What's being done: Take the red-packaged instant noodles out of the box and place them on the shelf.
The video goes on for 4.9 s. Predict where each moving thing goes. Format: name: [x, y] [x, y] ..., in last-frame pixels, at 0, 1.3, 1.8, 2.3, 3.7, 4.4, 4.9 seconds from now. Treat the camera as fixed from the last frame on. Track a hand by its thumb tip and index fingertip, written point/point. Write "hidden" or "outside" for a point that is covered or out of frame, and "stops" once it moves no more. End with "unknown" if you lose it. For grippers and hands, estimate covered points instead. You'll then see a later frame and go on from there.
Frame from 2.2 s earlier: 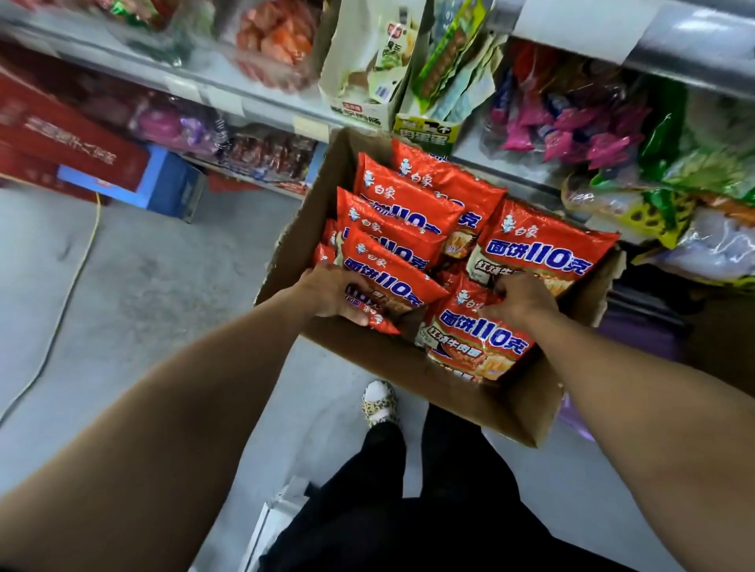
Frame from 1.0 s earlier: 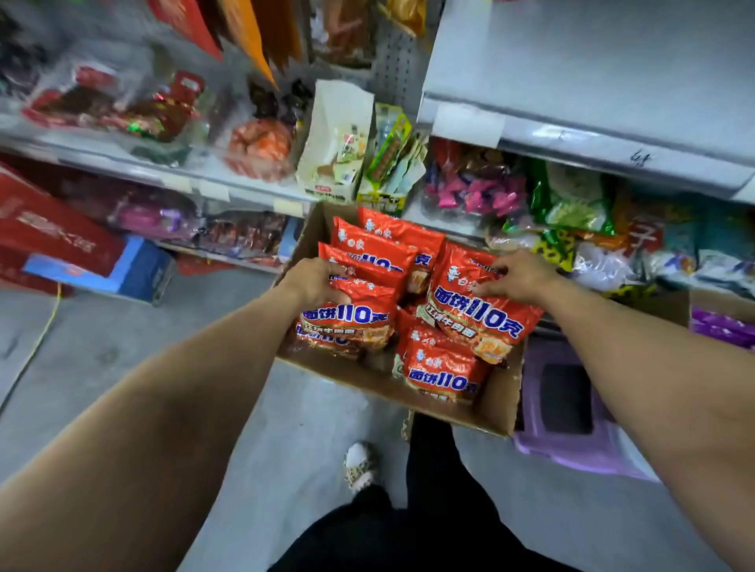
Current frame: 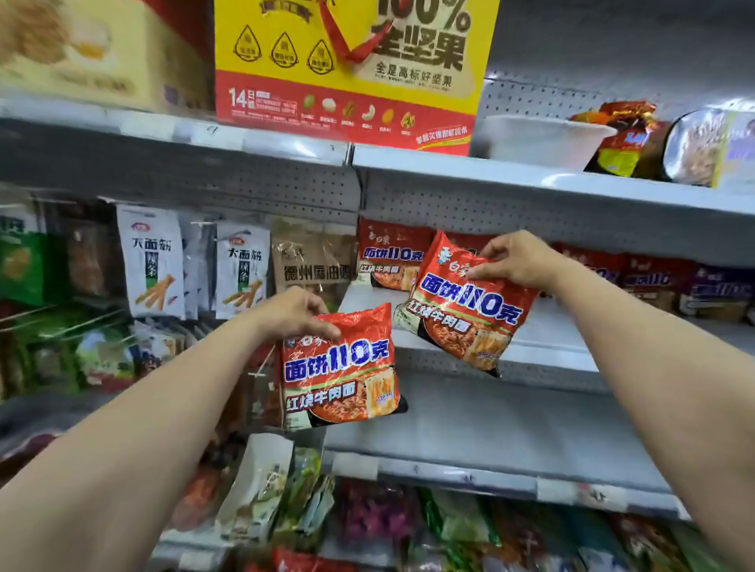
red instant noodle packet: [340, 368] [388, 292] [396, 271] stops
red instant noodle packet: [466, 301] [397, 249] hidden hidden hidden hidden hidden
left hand: [341, 339]/[327, 333] [394, 262]/[386, 260] [404, 246]/[398, 237] [392, 252]/[379, 229] [286, 544]/[275, 510] outside outside
right hand: [466, 279]/[478, 272] [390, 240]/[392, 237] [436, 229]/[439, 225] [449, 249]/[458, 226] [369, 534]/[375, 498] outside outside

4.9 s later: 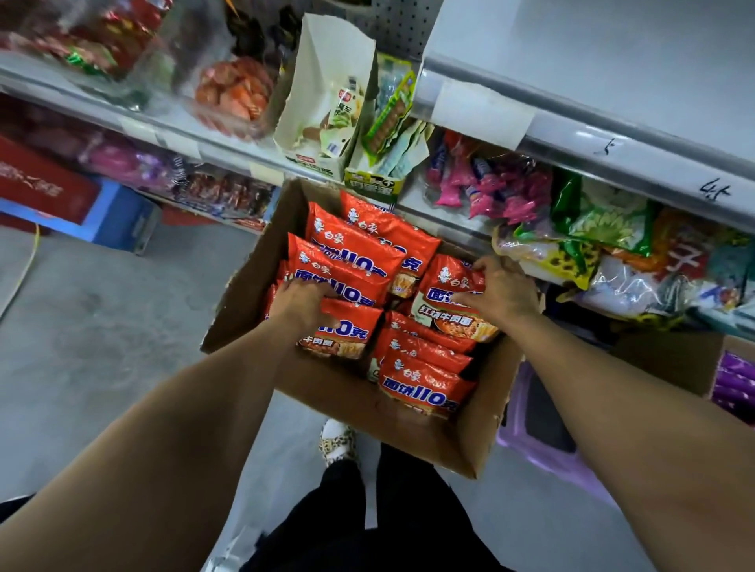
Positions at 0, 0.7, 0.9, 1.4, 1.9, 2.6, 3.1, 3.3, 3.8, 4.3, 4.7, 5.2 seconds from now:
red instant noodle packet: [336, 324] [325, 337] [326, 331] [346, 295] outside hidden hidden hidden hidden hidden hidden hidden
red instant noodle packet: [454, 301] [465, 308] [470, 303] [606, 254] hidden hidden hidden hidden hidden hidden hidden hidden
left hand: [339, 323]/[336, 292] [321, 341]/[314, 321] [328, 330]/[320, 300] [362, 284]/[334, 265] unknown
right hand: [451, 297]/[475, 269] [474, 313]/[488, 282] [478, 310]/[497, 276] [630, 245]/[682, 203] unknown

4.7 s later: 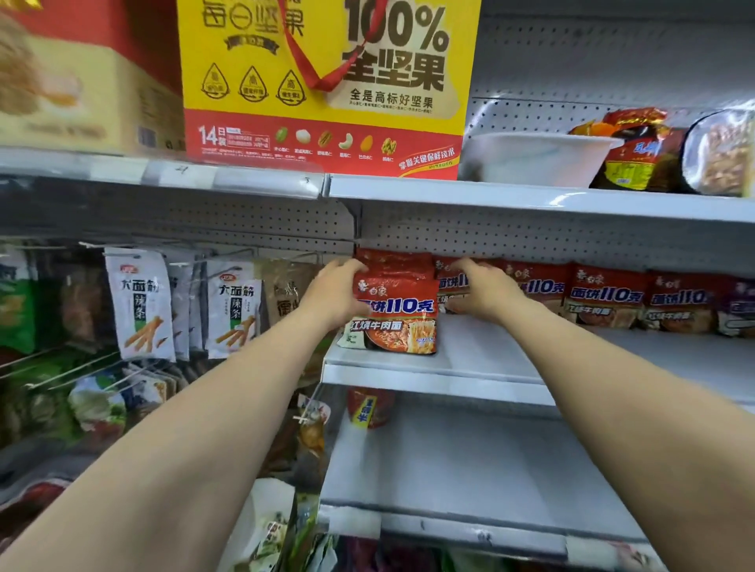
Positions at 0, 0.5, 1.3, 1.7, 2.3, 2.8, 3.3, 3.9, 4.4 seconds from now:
red instant noodle packet: outside outside outside outside outside outside outside outside [398, 418]
red instant noodle packet: outside outside outside outside outside outside outside [462, 550] [536, 353]
left hand: [373, 312]/[364, 268] [316, 428]/[312, 370] outside outside outside outside outside [323, 570]/[310, 527] [411, 398]/[396, 376]
right hand: [445, 306]/[453, 266] [402, 410]/[412, 359] outside outside outside outside outside [469, 556]/[482, 536] [551, 343]/[566, 328]

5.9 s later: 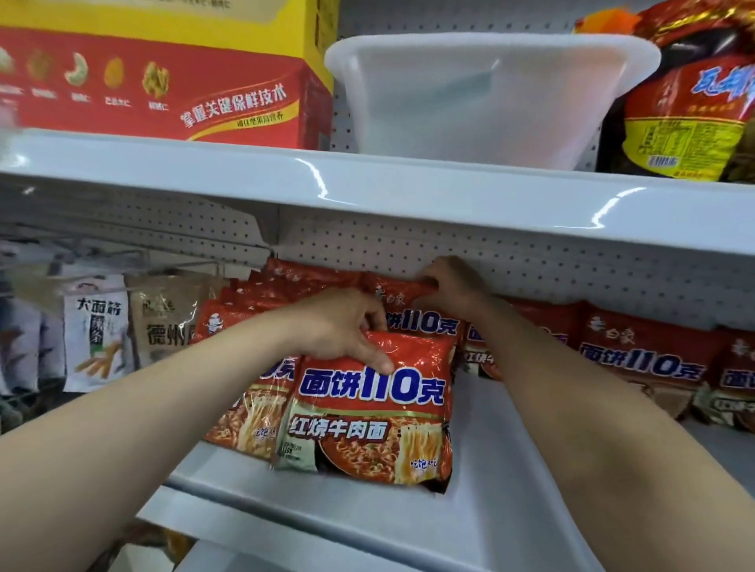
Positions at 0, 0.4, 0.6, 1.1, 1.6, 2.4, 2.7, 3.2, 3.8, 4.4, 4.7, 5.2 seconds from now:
red instant noodle packet: [368, 407] [406, 359] [409, 345] [391, 350] stops
left hand: [396, 372]/[389, 338] [427, 330]/[425, 299] [421, 312]/[421, 296] [390, 322]/[381, 275] [162, 474]/[164, 389] outside outside outside outside outside outside outside
right hand: [413, 309]/[417, 287] [466, 283]/[472, 267] [495, 295]/[499, 277] [499, 323]/[509, 281] [332, 483]/[364, 394] outside outside outside outside outside outside outside

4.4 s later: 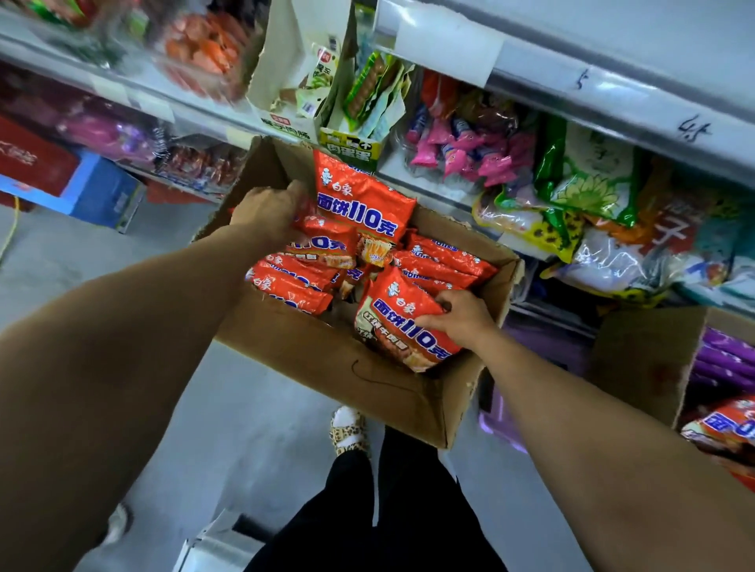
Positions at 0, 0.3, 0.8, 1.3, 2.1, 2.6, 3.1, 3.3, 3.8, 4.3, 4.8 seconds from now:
red instant noodle packet: [316, 242] [320, 218] [338, 69] hidden hidden hidden hidden hidden hidden hidden hidden
red instant noodle packet: [407, 321] [449, 284] outside hidden hidden hidden hidden hidden hidden hidden hidden
left hand: [306, 238]/[298, 204] [312, 220]/[306, 184] [291, 51]/outside unknown
right hand: [414, 322]/[427, 309] [452, 287]/[467, 275] outside unknown

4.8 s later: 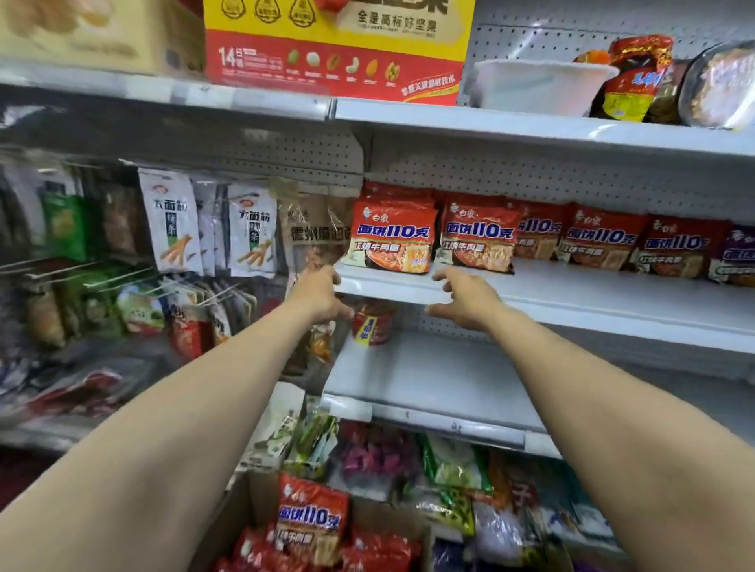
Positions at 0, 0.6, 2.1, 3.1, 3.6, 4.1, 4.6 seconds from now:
red instant noodle packet: [310, 517] [310, 517] [313, 526] [292, 481] [330, 437] [389, 346] [413, 303]
red instant noodle packet: outside outside outside [398, 502] [454, 430] [525, 309] [527, 239]
left hand: [355, 314]/[337, 283] [290, 466]/[278, 444] [302, 520]/[303, 501] [297, 467]/[279, 451] [340, 414]/[327, 389] [399, 323]/[385, 312] [416, 281]/[405, 276]
right hand: [424, 313]/[436, 279] [366, 462]/[375, 432] outside [409, 491]/[422, 478] [466, 413]/[474, 403] [533, 290]/[542, 286] [528, 217]/[533, 207]

